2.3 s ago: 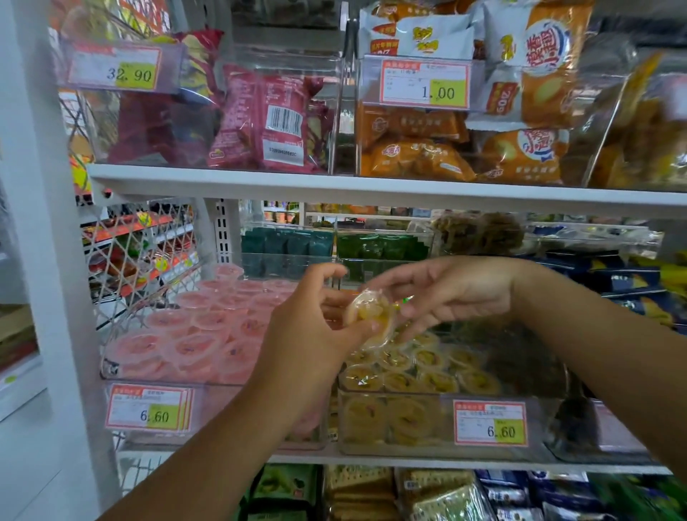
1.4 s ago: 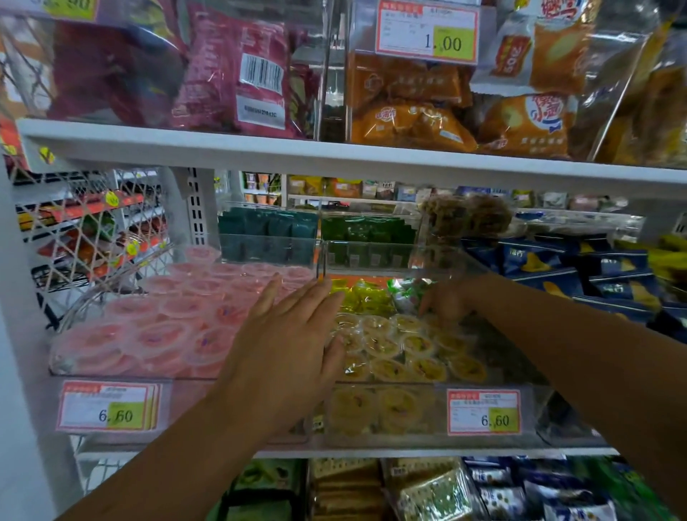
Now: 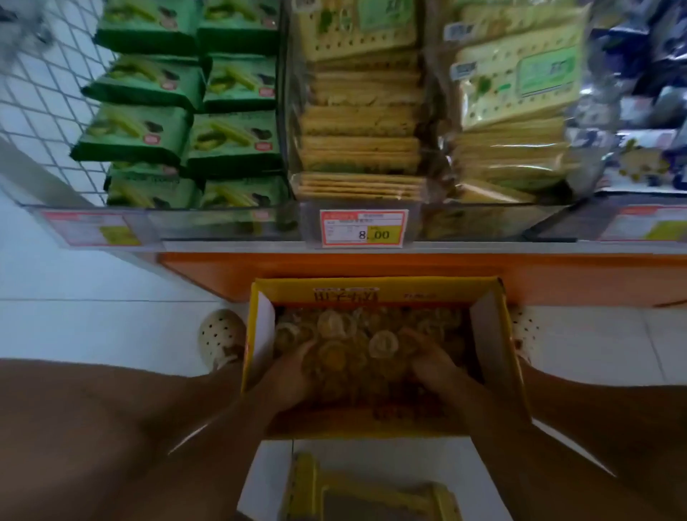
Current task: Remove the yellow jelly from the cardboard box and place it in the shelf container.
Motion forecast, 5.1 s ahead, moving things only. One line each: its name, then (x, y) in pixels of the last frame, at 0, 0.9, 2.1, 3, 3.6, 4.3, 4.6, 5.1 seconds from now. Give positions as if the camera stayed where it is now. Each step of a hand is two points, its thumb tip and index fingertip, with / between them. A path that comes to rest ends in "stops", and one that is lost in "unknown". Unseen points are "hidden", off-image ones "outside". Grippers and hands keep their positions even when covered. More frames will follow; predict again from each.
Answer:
yellow jelly cup: (383, 345) (367, 351) (380, 340) hidden outside outside outside outside
yellow jelly cup: (334, 356) (332, 356) (352, 356) hidden hidden hidden hidden hidden
left hand: (321, 367)/(329, 335) (336, 365)/(331, 345) (352, 341)/(351, 334) unknown
right hand: (385, 386)/(381, 349) (354, 364)/(358, 351) (368, 351)/(371, 333) unknown

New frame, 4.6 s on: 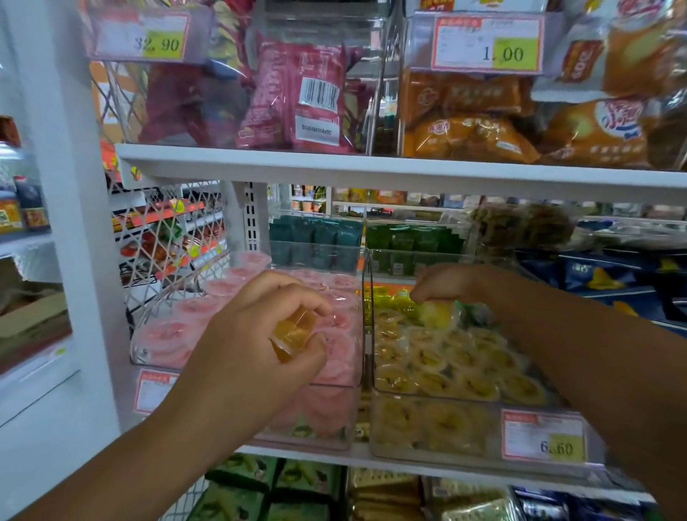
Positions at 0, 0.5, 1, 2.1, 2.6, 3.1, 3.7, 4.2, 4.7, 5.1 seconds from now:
yellow jelly cup: (436, 314) (434, 349) hidden hidden hidden hidden hidden hidden hidden hidden
yellow jelly cup: (292, 333) (304, 338) (302, 325) (346, 312) (452, 301) (432, 299) (452, 314) hidden hidden hidden
yellow jelly cup: hidden hidden hidden hidden hidden hidden (396, 268) (401, 291) (399, 296) (446, 296)
left hand: (328, 339)/(338, 324) (341, 344)/(347, 326) (339, 333)/(348, 317) (377, 339)/(391, 294) (497, 341)/(480, 234) (462, 336)/(437, 243) (413, 292)/(420, 239) (414, 318)/(420, 254) (409, 317)/(418, 248) (463, 324)/(458, 221)
right hand: (411, 301)/(421, 305) (439, 331)/(423, 327) (420, 308)/(415, 295) (398, 304)/(384, 297) (465, 310)/(460, 288) (450, 300)/(432, 278) (459, 309)/(458, 293) (451, 346)/(442, 331) (433, 314)/(434, 302) (443, 278)/(429, 281)

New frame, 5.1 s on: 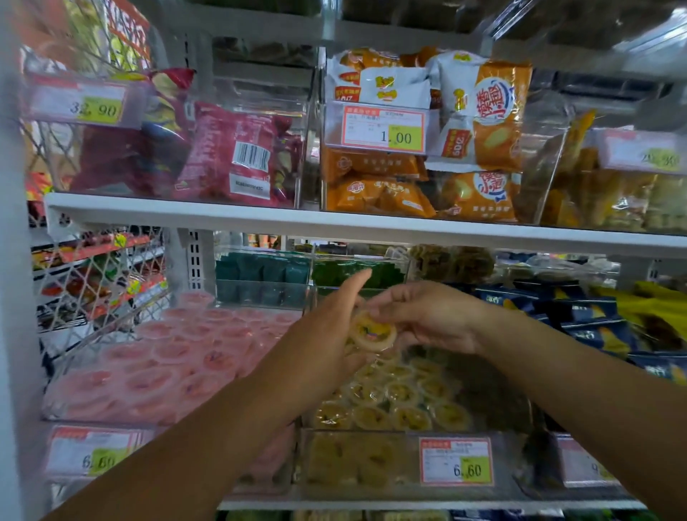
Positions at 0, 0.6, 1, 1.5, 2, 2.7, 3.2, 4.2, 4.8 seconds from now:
left hand: (386, 356)/(377, 265) (327, 358)/(332, 316) (325, 358)/(330, 315) (326, 358)/(329, 315) (326, 358)/(331, 315) (326, 358)/(333, 316) (347, 399)/(354, 353) outside outside
right hand: (371, 315)/(360, 317) (417, 331)/(409, 324) (421, 367)/(400, 345) (419, 371)/(404, 350) (393, 371)/(382, 344) (442, 406)/(431, 400) (419, 352)/(413, 331) outside outside

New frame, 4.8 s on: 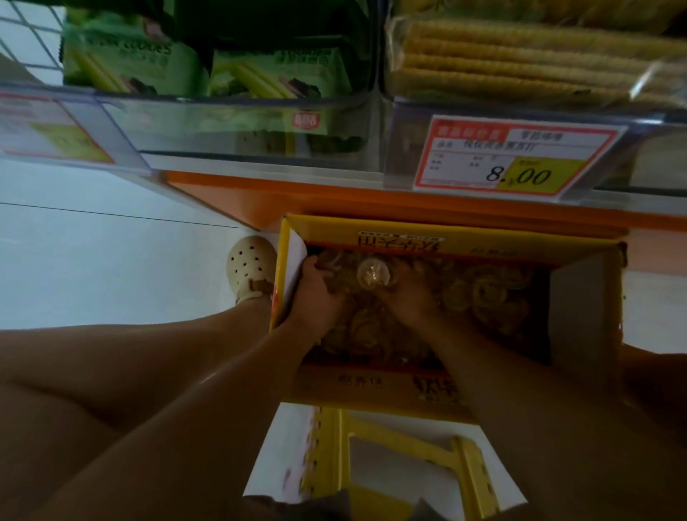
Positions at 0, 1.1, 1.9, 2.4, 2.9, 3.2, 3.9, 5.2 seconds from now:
yellow jelly cup: hidden (437, 314) (440, 314) (451, 313) (440, 311) (463, 321) hidden hidden
yellow jelly cup: hidden hidden (347, 292) (374, 296) (381, 301) (378, 284) hidden hidden
left hand: (344, 288)/(325, 255) (356, 283)/(334, 273) (368, 303)/(354, 288) (385, 308)/(370, 291) (395, 316)/(386, 289) (424, 329)/(414, 280) unknown
right hand: (369, 286)/(379, 262) (434, 314)/(429, 305) (437, 317)/(435, 304) (447, 322)/(447, 308) (438, 315)/(435, 301) (459, 335)/(450, 304) unknown

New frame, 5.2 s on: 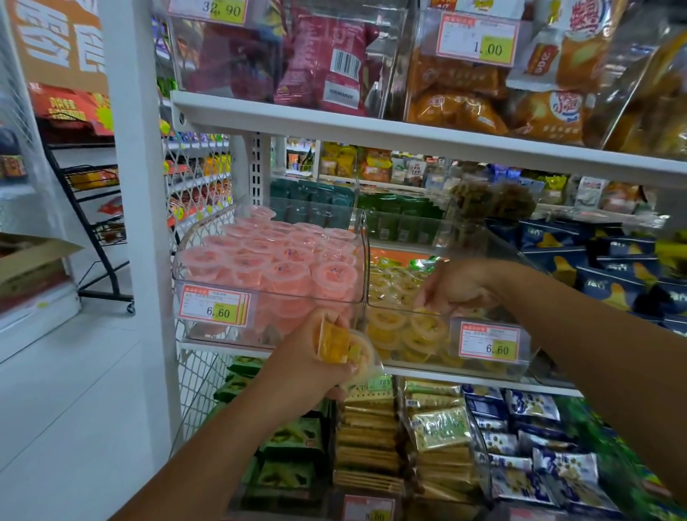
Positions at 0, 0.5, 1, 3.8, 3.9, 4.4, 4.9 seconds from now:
yellow jelly cup: (335, 343) (342, 322) (361, 286) hidden hidden hidden hidden
yellow jelly cup: (360, 358) (370, 336) (440, 273) hidden hidden hidden hidden
left hand: (359, 365)/(351, 333) (371, 343)/(361, 312) (396, 306)/(385, 274) outside outside outside outside
right hand: (436, 315)/(415, 314) (399, 274)/(399, 277) (452, 273)/(445, 267) outside outside outside outside

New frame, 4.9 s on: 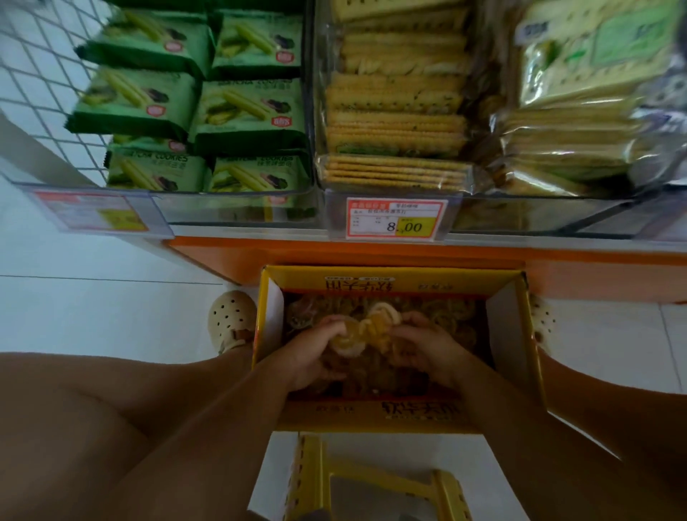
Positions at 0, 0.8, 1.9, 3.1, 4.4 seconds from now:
yellow jelly cup: (381, 323) (425, 338) hidden hidden hidden
yellow jelly cup: (347, 336) (376, 352) hidden hidden hidden
left hand: (347, 331)/(357, 324) (390, 333)/(398, 309) unknown
right hand: (384, 331)/(386, 325) (442, 332)/(424, 323) unknown

